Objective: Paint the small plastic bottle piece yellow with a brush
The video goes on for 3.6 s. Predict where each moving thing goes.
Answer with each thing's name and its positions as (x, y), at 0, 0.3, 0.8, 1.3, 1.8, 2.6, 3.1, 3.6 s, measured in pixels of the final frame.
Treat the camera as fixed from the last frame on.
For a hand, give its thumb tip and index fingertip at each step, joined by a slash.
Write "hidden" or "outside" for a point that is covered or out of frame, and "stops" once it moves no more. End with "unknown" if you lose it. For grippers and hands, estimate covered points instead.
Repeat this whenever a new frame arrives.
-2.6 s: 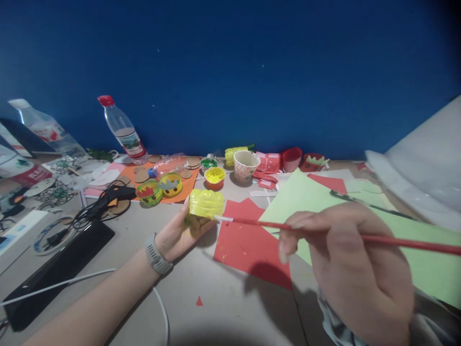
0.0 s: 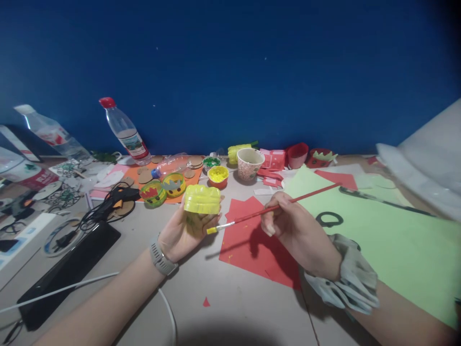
yellow-painted plastic bottle bottom: (202, 202) (213, 217) (222, 244) (222, 292) (220, 296) (221, 298) (222, 293) (225, 295)
long red paintbrush: (275, 208) (338, 187) (368, 192) (353, 186) (339, 213) (343, 194) (345, 203) (356, 198)
left hand: (193, 198)/(209, 189) (197, 205)/(216, 201) (204, 230)/(232, 212) (207, 266)/(243, 239) (205, 269)/(245, 243) (205, 271)/(246, 244) stops
right hand: (278, 194)/(275, 208) (319, 174)/(316, 194) (339, 174)/(333, 205) (318, 183)/(316, 211) (316, 198)/(316, 227) (308, 193)/(308, 219) (311, 189)/(316, 221) (320, 189)/(320, 223)

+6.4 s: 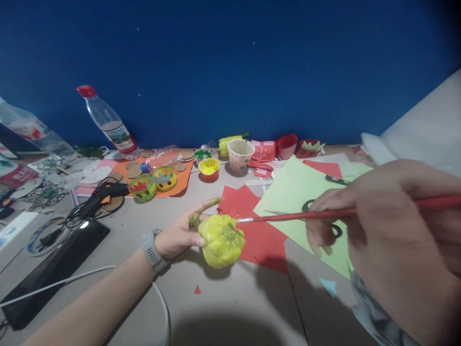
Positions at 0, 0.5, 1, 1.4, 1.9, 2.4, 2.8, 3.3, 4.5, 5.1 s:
yellow-painted plastic bottle bottom: (221, 240) (219, 218) (220, 218) (219, 218) (216, 211) (217, 214) (218, 215) (217, 213) (217, 231) (215, 243)
long red paintbrush: (346, 211) (352, 207) (352, 201) (356, 183) (359, 185) (361, 187) (362, 187) (359, 200) (357, 187) (366, 173)
left hand: (207, 243)/(219, 199) (218, 235)/(200, 180) (217, 233)/(199, 181) (215, 231)/(201, 181) (215, 229)/(181, 176) (217, 236)/(182, 182) (220, 235)/(185, 181) (216, 232)/(180, 175) (202, 230)/(214, 188) (198, 237)/(222, 198)
right hand: (345, 189)/(319, 220) (335, 188)/(311, 214) (336, 178)/(309, 207) (332, 168)/(317, 197) (328, 173)/(316, 199) (329, 169)/(315, 199) (332, 170)/(317, 201) (339, 178)/(316, 204) (333, 165)/(327, 194) (321, 163)/(324, 192)

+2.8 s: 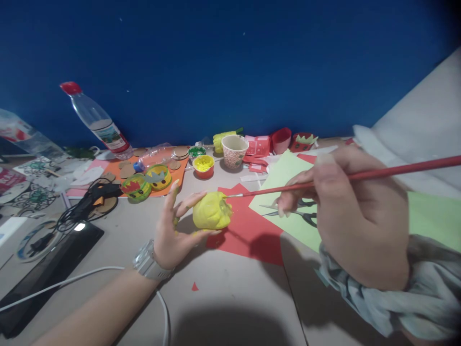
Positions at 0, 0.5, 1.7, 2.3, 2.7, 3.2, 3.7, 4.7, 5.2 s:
yellow-painted plastic bottle bottom: (211, 211) (210, 210) (209, 228) (207, 239) (204, 246) (202, 261) (204, 261) (210, 243) (212, 219)
long red paintbrush: (340, 179) (337, 192) (336, 179) (344, 166) (342, 171) (341, 192) (337, 205) (364, 164) (279, 221)
left hand: (214, 231)/(176, 179) (209, 228)/(171, 173) (194, 227)/(206, 185) (189, 234)/(214, 195) (185, 236)/(218, 201) (181, 247)/(223, 211) (185, 248)/(224, 213) (189, 242)/(215, 200) (212, 234)/(188, 181)
right hand: (313, 164)/(300, 194) (319, 172)/(299, 197) (315, 159)/(309, 187) (304, 157)/(306, 185) (309, 159)/(309, 186) (319, 168)/(322, 204) (319, 171)/(316, 212) (394, 120)/(382, 156) (267, 205)/(253, 196)

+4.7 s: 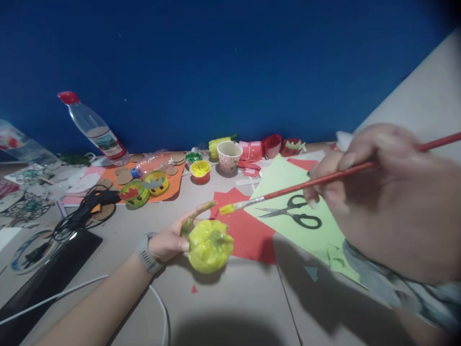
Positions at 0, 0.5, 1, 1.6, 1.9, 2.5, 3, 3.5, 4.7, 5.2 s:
yellow-painted plastic bottle bottom: (210, 246) (211, 222) (207, 225) (233, 231) (238, 231) (216, 213) stops
long red paintbrush: (340, 174) (273, 223) (279, 221) (296, 212) (296, 213) (330, 200) (327, 210) (323, 200) (326, 196) (325, 210)
left hand: (191, 246)/(214, 204) (211, 237)/(187, 186) (204, 239)/(205, 192) (243, 252)/(247, 205) (240, 266)/(246, 210) (220, 235)/(218, 194) (222, 242)/(223, 196) stops
right hand: (361, 138)/(352, 169) (262, 208)/(249, 200) (263, 210)/(251, 205) (280, 198)/(265, 191) (281, 197)/(266, 190) (313, 187)/(288, 190) (281, 205)/(268, 216) (292, 192)/(276, 204) (295, 191)/(280, 203) (292, 204)/(277, 213)

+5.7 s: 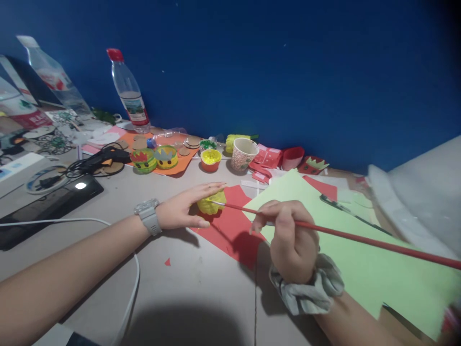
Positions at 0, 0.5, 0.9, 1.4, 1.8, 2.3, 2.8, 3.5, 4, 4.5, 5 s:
long red paintbrush: (321, 229) (323, 220) (325, 210) (327, 208) (323, 210) (326, 204) (321, 213) (306, 230) (316, 217) (323, 194) (302, 191)
left hand: (209, 229)/(226, 186) (210, 230)/(228, 186) (209, 228)/(226, 187) (208, 228)/(226, 188) (207, 226)/(226, 189) (206, 219)/(225, 186) (199, 215)/(224, 187) (196, 211)/(224, 187) stops
right hand: (287, 206)/(269, 211) (293, 206)/(274, 212) (298, 196)/(279, 205) (298, 195)/(281, 203) (299, 193)/(280, 201) (298, 190)/(281, 200) (292, 199)/(272, 205) (272, 210)/(257, 212) (284, 203)/(268, 206) (295, 182)/(281, 192) (292, 181)/(279, 191)

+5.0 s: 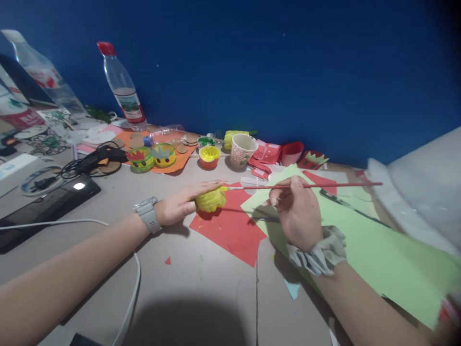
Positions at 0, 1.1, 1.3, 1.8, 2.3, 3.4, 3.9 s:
long red paintbrush: (303, 186) (321, 201) (325, 197) (318, 212) (315, 210) (295, 266) (294, 266)
right hand: (292, 176)/(279, 187) (291, 188)/(276, 197) (299, 188)/(283, 198) (295, 197)/(279, 206) (285, 199)/(269, 208) (253, 241)/(251, 262) (256, 240)/(249, 254)

